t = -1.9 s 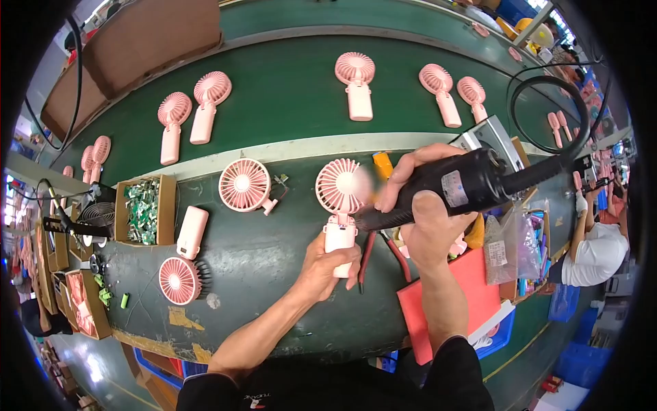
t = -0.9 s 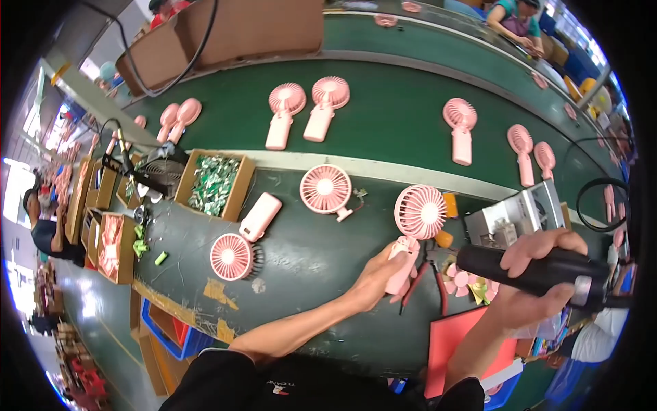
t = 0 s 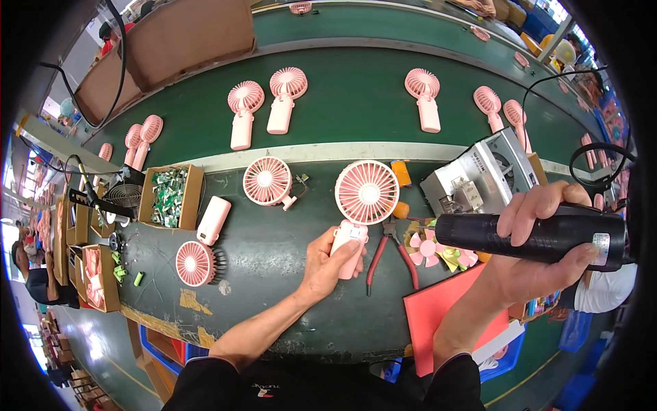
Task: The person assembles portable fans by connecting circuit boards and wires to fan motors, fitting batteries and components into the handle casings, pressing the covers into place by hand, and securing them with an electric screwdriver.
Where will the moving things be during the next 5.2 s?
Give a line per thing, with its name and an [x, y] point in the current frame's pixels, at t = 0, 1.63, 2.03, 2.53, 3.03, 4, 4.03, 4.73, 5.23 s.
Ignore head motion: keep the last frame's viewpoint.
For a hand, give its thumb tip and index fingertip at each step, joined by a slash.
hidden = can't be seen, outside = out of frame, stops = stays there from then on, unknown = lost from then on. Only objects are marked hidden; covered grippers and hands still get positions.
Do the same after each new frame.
pink handheld fan: [361, 213] [467, 104] stops
black electric screwdriver: [529, 235] hidden [554, 263] [570, 255] [536, 254] [334, 241] [337, 257] [417, 300] [417, 300]
pink fan head with circuit board: [268, 181] [268, 181] [268, 181] [268, 181] [268, 181] hidden hidden [271, 214] [271, 222]
left hand: [354, 242]/[359, 238] [300, 289]/[296, 282] [290, 275]/[289, 275] [301, 302]/[301, 283] unknown

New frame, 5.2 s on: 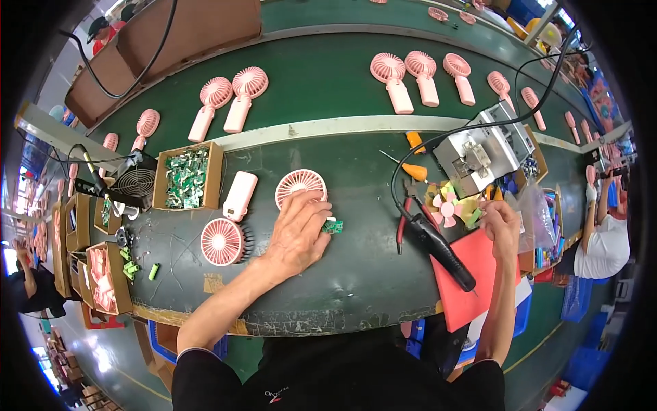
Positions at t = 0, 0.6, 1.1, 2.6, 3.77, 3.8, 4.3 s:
pink fan head with circuit board: [301, 191] [304, 191] [299, 199] [308, 233] stops
green battery with wire connector: hidden [363, 227] hidden [349, 193] hidden hidden [348, 188]
left hand: [322, 232]/[329, 213] [322, 221]/[331, 201] [313, 227]/[317, 214] [307, 208]/[314, 222] [312, 206]/[315, 221] stops
right hand: [487, 211]/[483, 212] [369, 226]/[368, 224] [339, 226]/[338, 227] [335, 223]/[333, 220] stops

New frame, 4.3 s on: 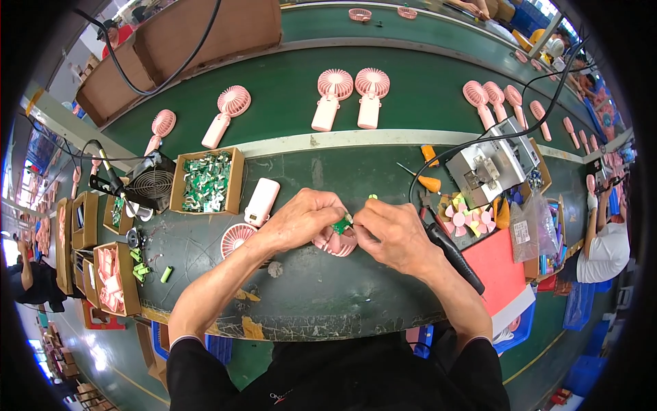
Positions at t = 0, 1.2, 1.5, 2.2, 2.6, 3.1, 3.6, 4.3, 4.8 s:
left hand: [340, 211]/[342, 226] [336, 195]/[336, 205] [338, 197]/[339, 208] [338, 211]/[334, 221] [339, 211]/[335, 220] [340, 210]/[342, 218] [342, 218]/[346, 226] [338, 214]/[338, 222] [337, 216]/[335, 223]
right hand: [362, 227]/[363, 224] [352, 209]/[358, 207] [357, 209]/[357, 204] [357, 204]/[358, 203] [354, 202]/[358, 201] [360, 201]/[362, 200] [363, 221]/[364, 216] [356, 218]/[360, 218] [353, 230]/[362, 227]

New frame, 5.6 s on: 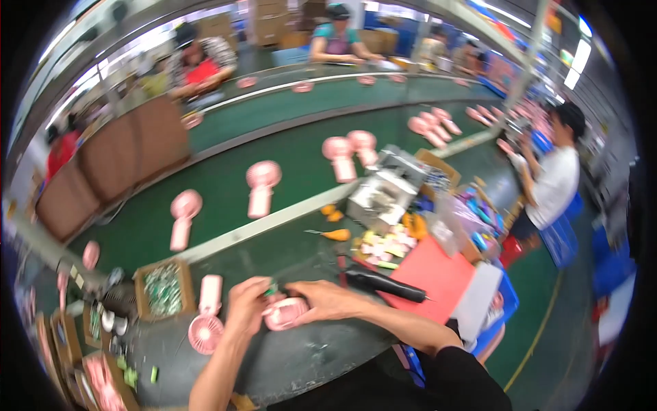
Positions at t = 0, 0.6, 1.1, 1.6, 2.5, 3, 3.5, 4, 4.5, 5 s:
pink fan head with circuit board: [286, 311] [266, 187] [237, 159] [230, 117] [230, 117] [230, 117] hidden hidden hidden hidden
pink handheld fan: [207, 319] [207, 319] [207, 319] [207, 319] [209, 326] [271, 247] [269, 261] [283, 262] [283, 263] [279, 266]
left hand: [263, 283]/[269, 283] [294, 295]/[294, 302] [305, 303]/[301, 319] [305, 302]/[301, 317] [312, 288]/[310, 287] [284, 282]/[286, 281] [299, 293]/[285, 266] [306, 296]/[292, 270] [301, 304]/[306, 303] [300, 308]/[302, 303]
right hand: [294, 325]/[290, 291] [270, 171]/[278, 189] [238, 144]/[246, 158] [230, 157]/[236, 150] [239, 306]/[226, 299] [291, 249]/[288, 243] [294, 268]/[284, 257] [305, 271]/[297, 261] [290, 284]/[282, 277] [289, 289]/[280, 281]

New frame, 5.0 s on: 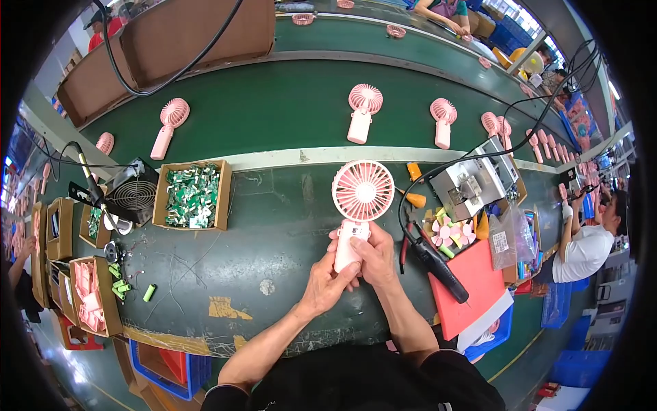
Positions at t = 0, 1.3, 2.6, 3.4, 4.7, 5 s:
black electric screwdriver: [438, 266] [438, 266] [438, 255] [467, 213] [438, 222] [447, 223]
pink handheld fan: [358, 214] [243, 228] [307, 244] [362, 222] [364, 225] [366, 228]
left hand: [356, 265]/[356, 259] [257, 262]/[246, 249] [291, 276]/[285, 248] [374, 253]/[371, 234] [379, 256]/[377, 235] [377, 259]/[374, 240]
right hand: [354, 241]/[345, 227] [404, 246]/[398, 237] [439, 275]/[448, 250] [499, 233]/[464, 157] [430, 233]/[428, 194] [432, 238]/[434, 191]

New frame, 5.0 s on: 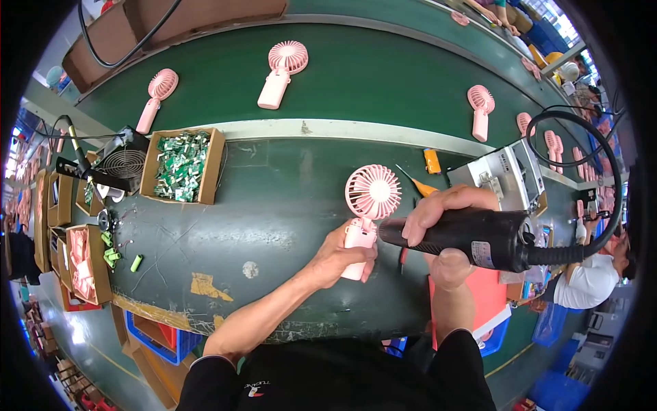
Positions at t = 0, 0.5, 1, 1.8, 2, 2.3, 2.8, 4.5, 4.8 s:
black electric screwdriver: [460, 236] [446, 233] [427, 248] [469, 252] [463, 245] stops
pink handheld fan: [368, 218] [372, 215] [363, 188] [343, 204] [353, 227] [331, 244] [330, 250] [338, 259] [343, 260]
pink fan handle cover: hidden hidden hidden hidden hidden hidden hidden [243, 206] [228, 212]
left hand: [374, 255]/[375, 232] [376, 259]/[379, 238] [356, 253]/[356, 229] [345, 234]/[346, 211] [325, 247]/[335, 218] [309, 252]/[327, 226] [299, 268]/[304, 242] [259, 228]/[245, 209] [311, 267]/[308, 232]
right hand: [437, 263]/[451, 197] [432, 257]/[441, 191] [363, 261]/[398, 203] [434, 227]/[451, 209] [372, 263]/[395, 194] [342, 281]/[345, 227] [340, 277]/[338, 238] [357, 282]/[347, 243] [359, 282]/[347, 244]

